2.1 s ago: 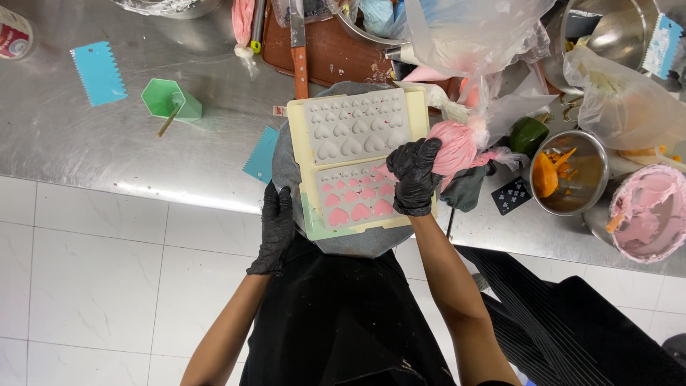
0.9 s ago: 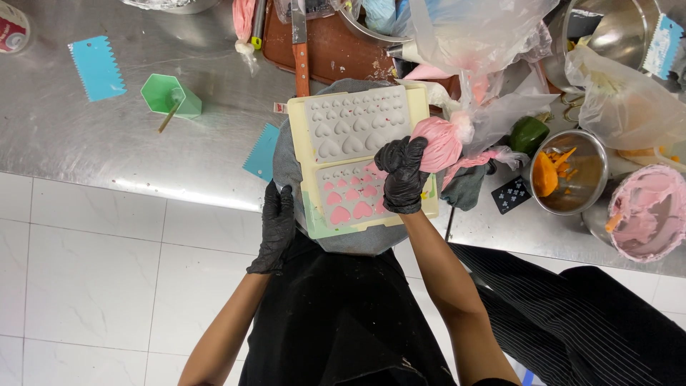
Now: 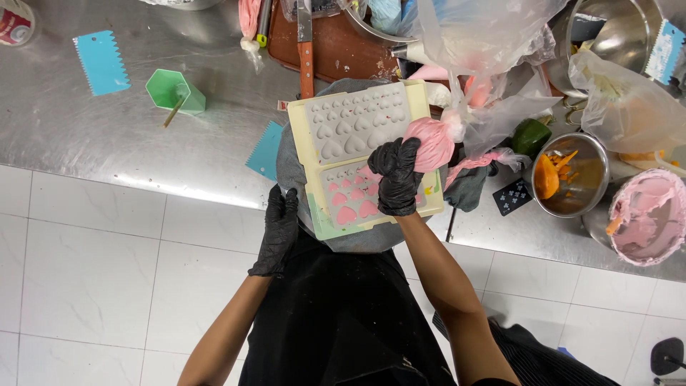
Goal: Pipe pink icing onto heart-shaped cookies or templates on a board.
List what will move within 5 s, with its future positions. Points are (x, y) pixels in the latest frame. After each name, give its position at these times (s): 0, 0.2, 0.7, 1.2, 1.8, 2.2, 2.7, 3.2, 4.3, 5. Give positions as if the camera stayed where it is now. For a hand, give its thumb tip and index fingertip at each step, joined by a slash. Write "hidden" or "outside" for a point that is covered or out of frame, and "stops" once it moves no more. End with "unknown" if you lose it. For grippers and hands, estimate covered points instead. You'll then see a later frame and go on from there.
pink icing piping bag: (420, 149) (421, 149) (426, 148) (411, 149) (412, 149) (413, 149) (400, 150) (403, 150) (394, 150) (421, 148)
gray silicone heart mold: (358, 123) (358, 123) (357, 122) (359, 123) (358, 123) (358, 122) (358, 123) (358, 123) (359, 124) (336, 142)
gray silicone heart mold: (373, 190) (373, 190) (374, 188) (376, 189) (376, 188) (377, 188) (377, 188) (377, 189) (379, 190) (387, 180)
right hand: (410, 142)/(393, 164) (410, 142)/(393, 164) (414, 143)/(396, 165) (399, 145)/(384, 167) (397, 143)/(383, 165) (402, 143)/(386, 166) (382, 146)/(371, 168) (385, 148)/(373, 170) (377, 150)/(365, 172) (425, 133)/(408, 162)

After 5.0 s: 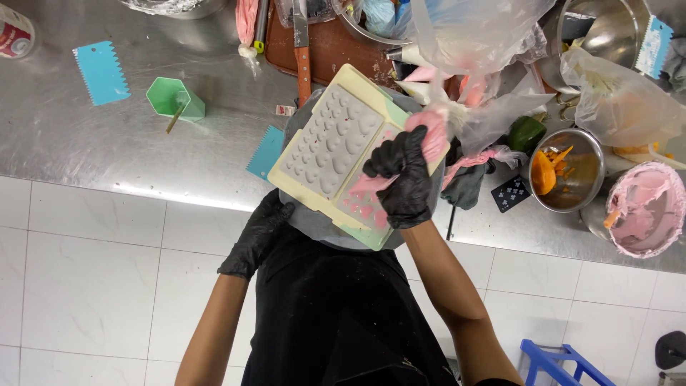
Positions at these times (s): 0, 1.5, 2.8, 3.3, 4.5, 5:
pink icing piping bag: (416, 147) (375, 157) (386, 166) (390, 171) (391, 134) (392, 140)
gray silicone heart mold: (332, 143) (331, 154) (331, 154) (331, 155) (331, 160) (331, 161)
gray silicone heart mold: (384, 179) (391, 170) stops
left hand: (294, 208)/(288, 195) (310, 220)/(308, 206) (312, 221)/(309, 209) (313, 220)/(311, 218) (319, 229)/(317, 227) (320, 230)/(319, 224)
right hand: (420, 131)/(404, 161) (361, 159)/(353, 182) (371, 168)/(361, 187) (375, 174)/(365, 195) (380, 131)/(370, 157) (377, 140)/(367, 163)

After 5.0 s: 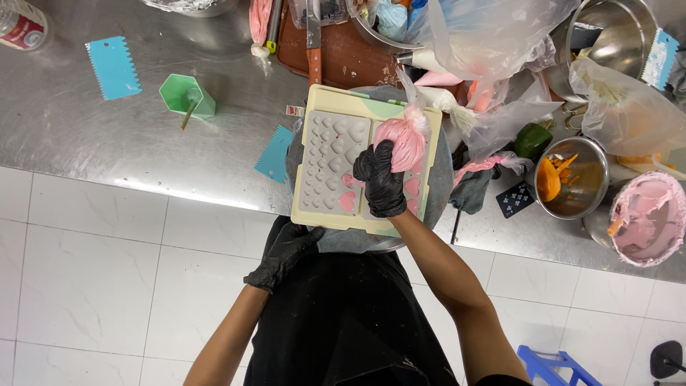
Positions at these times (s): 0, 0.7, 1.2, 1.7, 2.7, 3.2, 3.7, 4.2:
pink icing piping bag: (398, 145) (399, 147) (399, 142) (401, 141) (422, 116) (389, 122) (388, 129) (390, 130)
left hand: (322, 232)/(322, 226) (322, 233)/(320, 231) (320, 233)/(317, 233) (319, 235)/(317, 233) (324, 236)/(323, 231) (305, 243)/(304, 207) (302, 224)/(305, 206) (302, 224)/(306, 207)
right hand: (383, 144)/(372, 167) (382, 149)/(373, 167) (382, 144)/(374, 164) (383, 143)/(376, 162) (423, 109)/(397, 140) (378, 121)/(371, 144) (368, 138)/(365, 146) (369, 136)/(366, 147)

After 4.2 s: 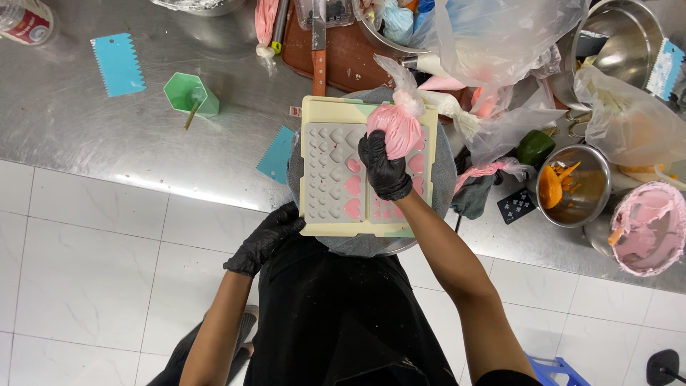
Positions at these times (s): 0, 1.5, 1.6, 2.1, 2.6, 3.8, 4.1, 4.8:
pink icing piping bag: (392, 131) (348, 157) (349, 156) (354, 157) (394, 114) (420, 148) (428, 145) (433, 142)
left hand: (303, 222)/(307, 206) (364, 113)/(372, 97) (355, 114)/(369, 102) (365, 56)/(370, 89) (285, 103)/(284, 87) (294, 194)/(303, 192) stops
right hand: (372, 137)/(368, 147) (349, 126)/(331, 129) (346, 129)/(336, 128) (341, 118)/(342, 131) (383, 95)/(377, 116) (413, 131)/(388, 158) (427, 127)/(402, 151) (433, 127)/(409, 149)

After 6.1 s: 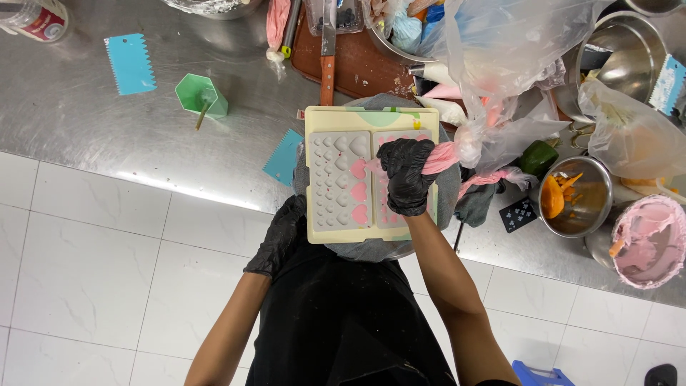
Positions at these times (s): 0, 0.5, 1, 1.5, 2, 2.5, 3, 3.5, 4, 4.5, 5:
pink icing piping bag: (431, 160) (434, 145) (433, 154) (435, 162) (439, 165) (436, 167) (409, 156) (407, 156) (414, 149) (416, 140) (401, 151)
gray silicone heart mold: (341, 180) (341, 189) (343, 189) (345, 191) (346, 193) (347, 201) (357, 210) stops
gray silicone heart mold: (403, 178) (401, 175) (401, 170) (402, 167) (400, 163) stops
left hand: (301, 201)/(307, 198) (307, 209)/(305, 204) (310, 203)/(313, 195) (313, 209)/(314, 200) (315, 213)/(317, 209) (322, 227)/(317, 231) (337, 244)/(333, 237) (336, 246)/(332, 232) stops
right hand: (422, 144)/(402, 161) (471, 119)/(437, 142) (434, 139)/(411, 166) (430, 147)/(410, 168) (438, 148)/(412, 173) (448, 148)/(420, 174) (397, 142)/(382, 165) (392, 141)/(381, 165) (407, 133)/(391, 156) (408, 137)/(400, 123) (386, 145)/(377, 167)

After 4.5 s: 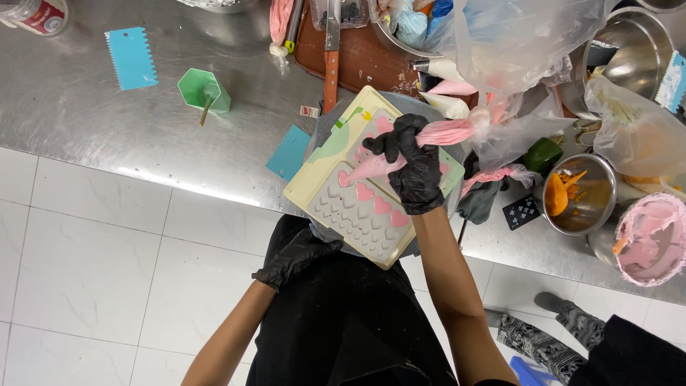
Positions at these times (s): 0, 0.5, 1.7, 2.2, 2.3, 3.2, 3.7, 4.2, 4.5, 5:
pink icing piping bag: (420, 140) (404, 151) (395, 159) (406, 146) (411, 143) (373, 191) (376, 190) (368, 177) (365, 170) (371, 171)
gray silicone heart mold: (358, 210) (360, 212) (363, 215) (366, 215) (365, 216) (375, 224) stops
left hand: (337, 246)/(332, 230) (339, 247)/(335, 228) (347, 253)/(335, 238) (347, 254)/(340, 241) (346, 255)/(343, 243) (363, 154)/(364, 148) (360, 122)/(364, 126) (355, 96)/(352, 115) (354, 95)/(354, 106) (381, 156)/(379, 155)
right hand: (412, 137)/(404, 123) (389, 145)/(379, 167) (369, 167)/(370, 172) (381, 152)/(381, 159) (384, 153)/(383, 159) (384, 135)/(343, 162) (373, 129)/(363, 158) (371, 138)/(366, 167) (371, 142)/(368, 172) (371, 169)/(370, 189)

